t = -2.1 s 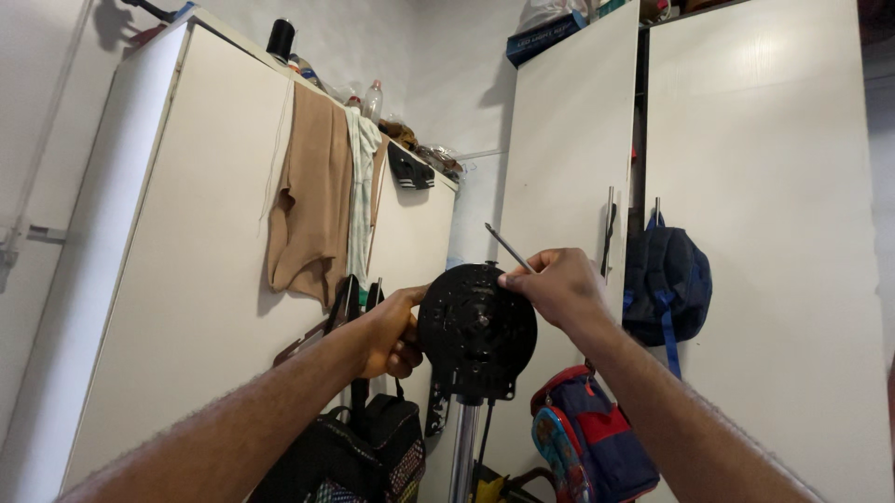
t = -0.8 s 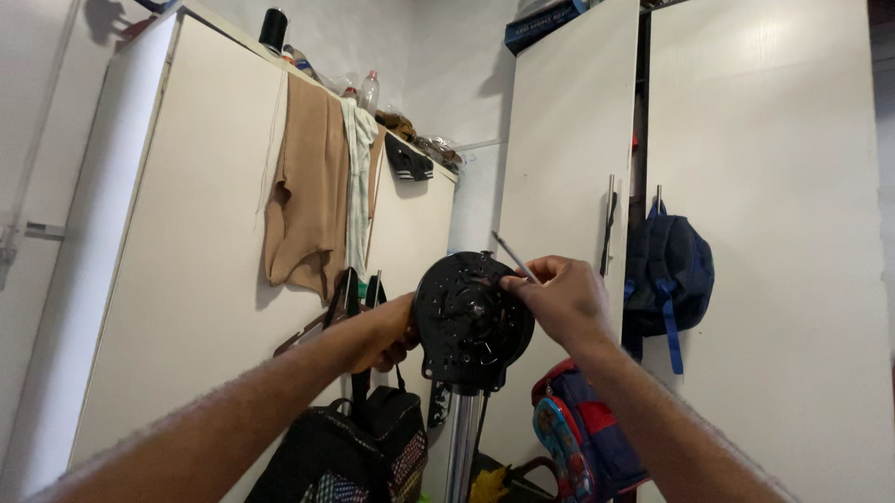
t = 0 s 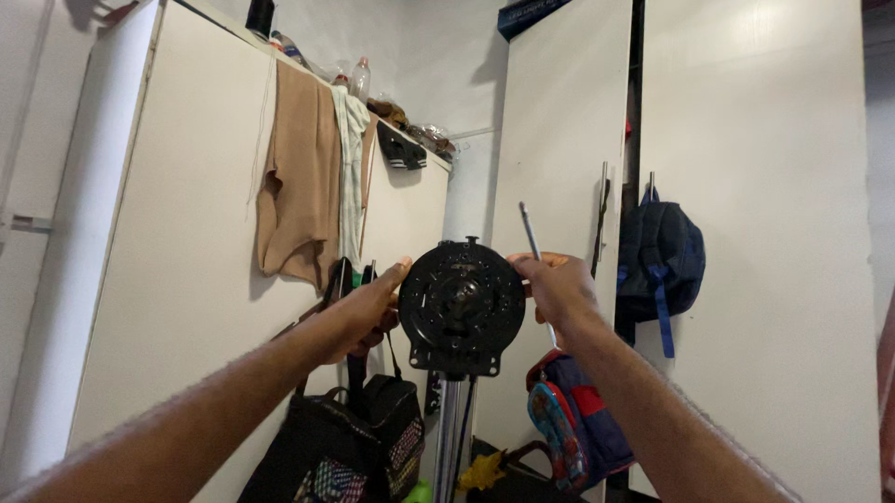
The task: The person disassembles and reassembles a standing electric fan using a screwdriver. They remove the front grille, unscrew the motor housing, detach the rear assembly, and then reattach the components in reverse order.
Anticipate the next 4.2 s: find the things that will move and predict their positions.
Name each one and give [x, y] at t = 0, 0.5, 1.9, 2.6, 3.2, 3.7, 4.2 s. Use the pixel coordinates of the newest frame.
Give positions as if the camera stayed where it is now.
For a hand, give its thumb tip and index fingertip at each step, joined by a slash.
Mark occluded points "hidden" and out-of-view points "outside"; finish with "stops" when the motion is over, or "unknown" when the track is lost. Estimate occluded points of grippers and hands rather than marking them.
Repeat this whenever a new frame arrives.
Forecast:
screwdriver with purple handle: [538, 268] [537, 297] [530, 302] [525, 319] [526, 312] stops
left hand: [401, 259]/[400, 321] [398, 266]/[410, 313] [392, 253]/[372, 309] [405, 288]/[403, 313] [408, 262]/[413, 282] [419, 260]/[410, 280] [416, 270]/[415, 289]
right hand: [519, 262]/[508, 267] [522, 278]/[515, 298] [503, 297]/[522, 288] [500, 311]/[503, 301] [498, 312]/[505, 304] [507, 309]/[504, 311] [505, 311]/[505, 318]

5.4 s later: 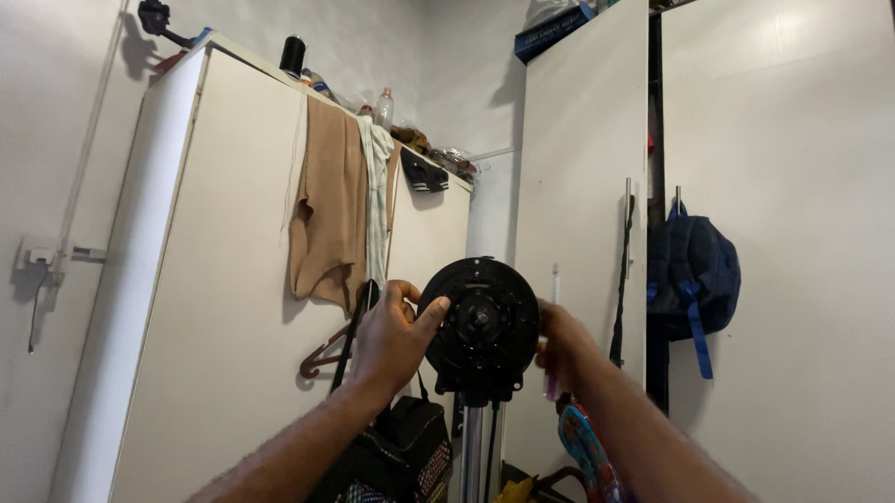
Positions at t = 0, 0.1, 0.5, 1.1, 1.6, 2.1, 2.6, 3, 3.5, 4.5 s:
screwdriver with purple handle: [554, 335] [539, 381] [522, 392] [524, 390] [527, 396] [529, 386] [532, 384] [539, 380] stops
left hand: [446, 303]/[413, 299] [447, 303]/[416, 289] [466, 294]/[439, 261] [478, 313]/[460, 267] [465, 279]/[467, 265] [473, 302]/[470, 257] [471, 307]/[472, 255] [477, 313]/[474, 248] [477, 306]/[486, 260] [481, 305]/[489, 255]
right hand: [529, 302]/[516, 316] [519, 304]/[501, 321] [520, 297]/[482, 327] [533, 292]/[487, 316] [528, 290]/[486, 313] [537, 279]/[503, 311] [537, 284]/[494, 308] [543, 283]/[509, 309] [545, 286]/[505, 324] [548, 284]/[502, 326]

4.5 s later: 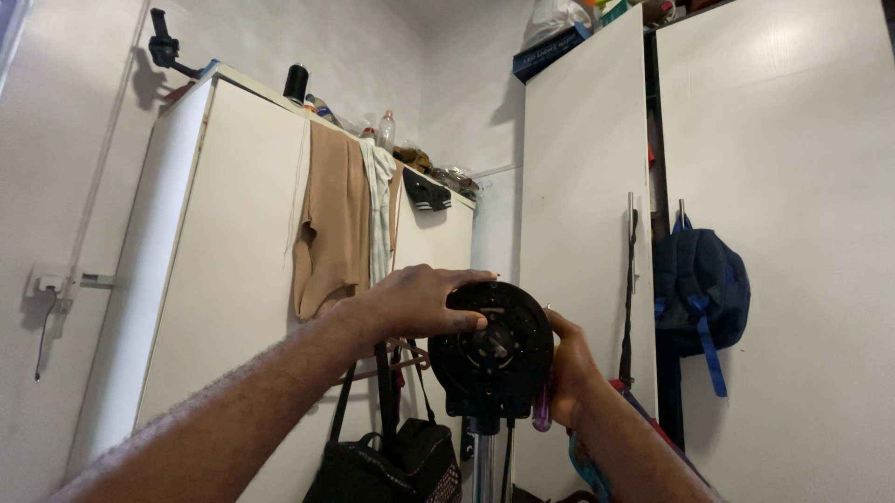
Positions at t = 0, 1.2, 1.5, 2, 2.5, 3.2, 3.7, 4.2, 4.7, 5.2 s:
screwdriver with purple handle: [543, 397] [545, 393] [546, 382] [546, 385] [551, 364] [551, 375] [549, 370] [551, 374] [558, 365] [566, 349]
left hand: [480, 328]/[487, 276] [481, 335]/[493, 274] [475, 335]/[493, 279] [489, 329]/[499, 277] [468, 299]/[466, 266] [444, 293]/[462, 263] [420, 386]/[438, 298] [423, 384]/[441, 285] [430, 369]/[441, 288] [441, 299]/[438, 299]
right hand: [548, 304]/[503, 347] [549, 303]/[531, 345] [544, 303]/[531, 347] [548, 307]/[514, 345] [544, 295]/[535, 341] [550, 304]/[527, 353] [544, 300]/[513, 344] [547, 293]/[525, 352] [548, 302]/[530, 332] [531, 312]/[531, 334]

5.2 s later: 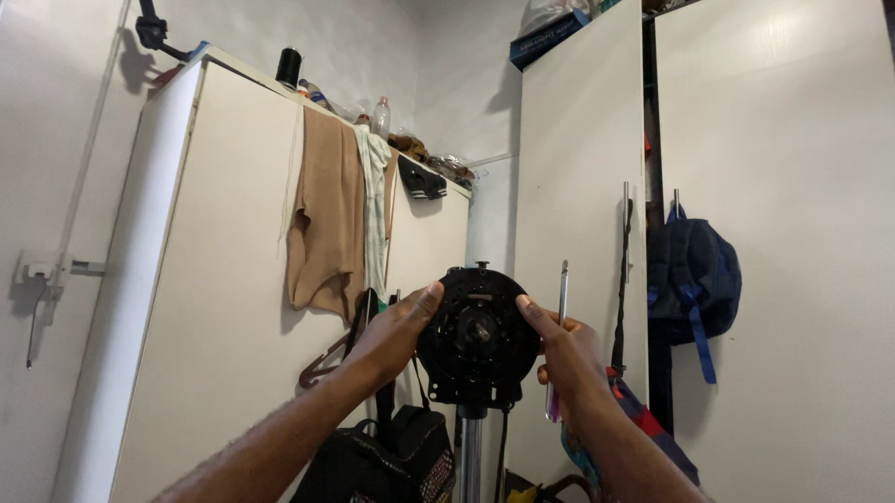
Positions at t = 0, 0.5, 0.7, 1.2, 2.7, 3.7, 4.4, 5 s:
screwdriver with purple handle: [559, 338] [566, 327] [567, 323] [560, 300] [544, 271] [553, 274] stops
left hand: [435, 288]/[432, 288] [442, 295]/[442, 296] [448, 300]/[443, 281] [451, 314]/[455, 273] [461, 313]/[467, 273] [452, 286]/[467, 275] [456, 304]/[471, 281] [458, 302]/[471, 284]
right hand: [525, 301]/[525, 323] [523, 301]/[530, 310] [525, 303]/[532, 300] [529, 288]/[522, 277] [504, 278]/[506, 273] [509, 277]/[508, 273] [513, 281]/[511, 272] [514, 283]/[510, 277]

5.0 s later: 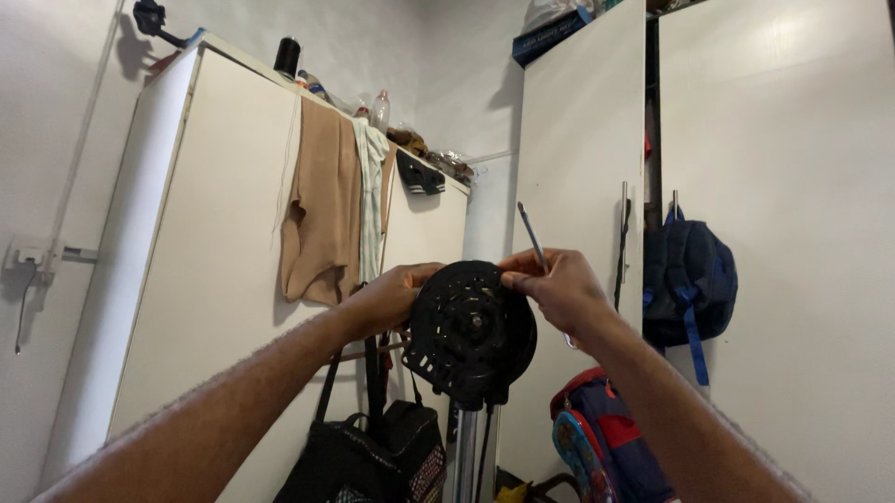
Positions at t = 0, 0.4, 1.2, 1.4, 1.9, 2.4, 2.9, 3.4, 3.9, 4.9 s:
screwdriver with purple handle: [547, 271] [537, 259] [541, 262] [542, 262] [531, 262] [516, 250] [514, 250] [520, 258] [530, 264] [527, 265]
left hand: [448, 296]/[462, 279] [450, 283]/[462, 284] [459, 296]/[470, 282] [466, 286]/[477, 281] [466, 286]/[477, 282] [459, 285]/[473, 278] [458, 284]/[473, 275] [448, 255]/[465, 278] [471, 279]/[465, 279] [469, 250]/[457, 234]

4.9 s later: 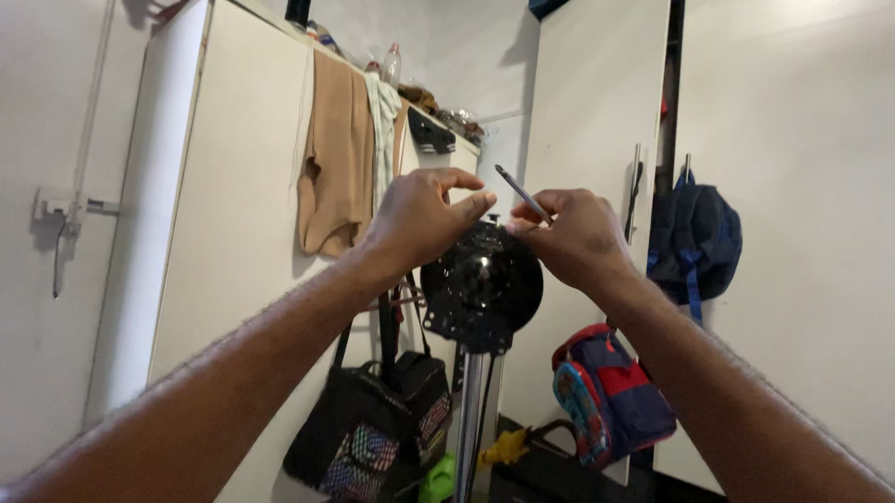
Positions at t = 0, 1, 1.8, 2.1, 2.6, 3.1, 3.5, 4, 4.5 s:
screwdriver with purple handle: [545, 217] [521, 166] [644, 83] [664, 215] [574, 215] [529, 207] [541, 213] stops
round black fan motor cover plate: [481, 284] [488, 259] [488, 259] [488, 259] [487, 256] [486, 268] [482, 284] [480, 293] [481, 286]
left hand: [494, 200]/[481, 186] [499, 152]/[516, 155] [550, 33]/[550, 74] [515, 91]/[516, 129] [475, 156]/[456, 162] [474, 197]/[467, 199] [471, 204]/[449, 213] [483, 207]/[475, 210] [481, 213]/[458, 227]
right hand: [510, 225]/[519, 222] [504, 165]/[506, 161] [624, 66]/[637, 100] [627, 206]/[626, 232] [540, 211]/[547, 223] [499, 212]/[509, 210] [505, 220]/[509, 220] [506, 230]/[508, 231] [505, 223]/[508, 226]

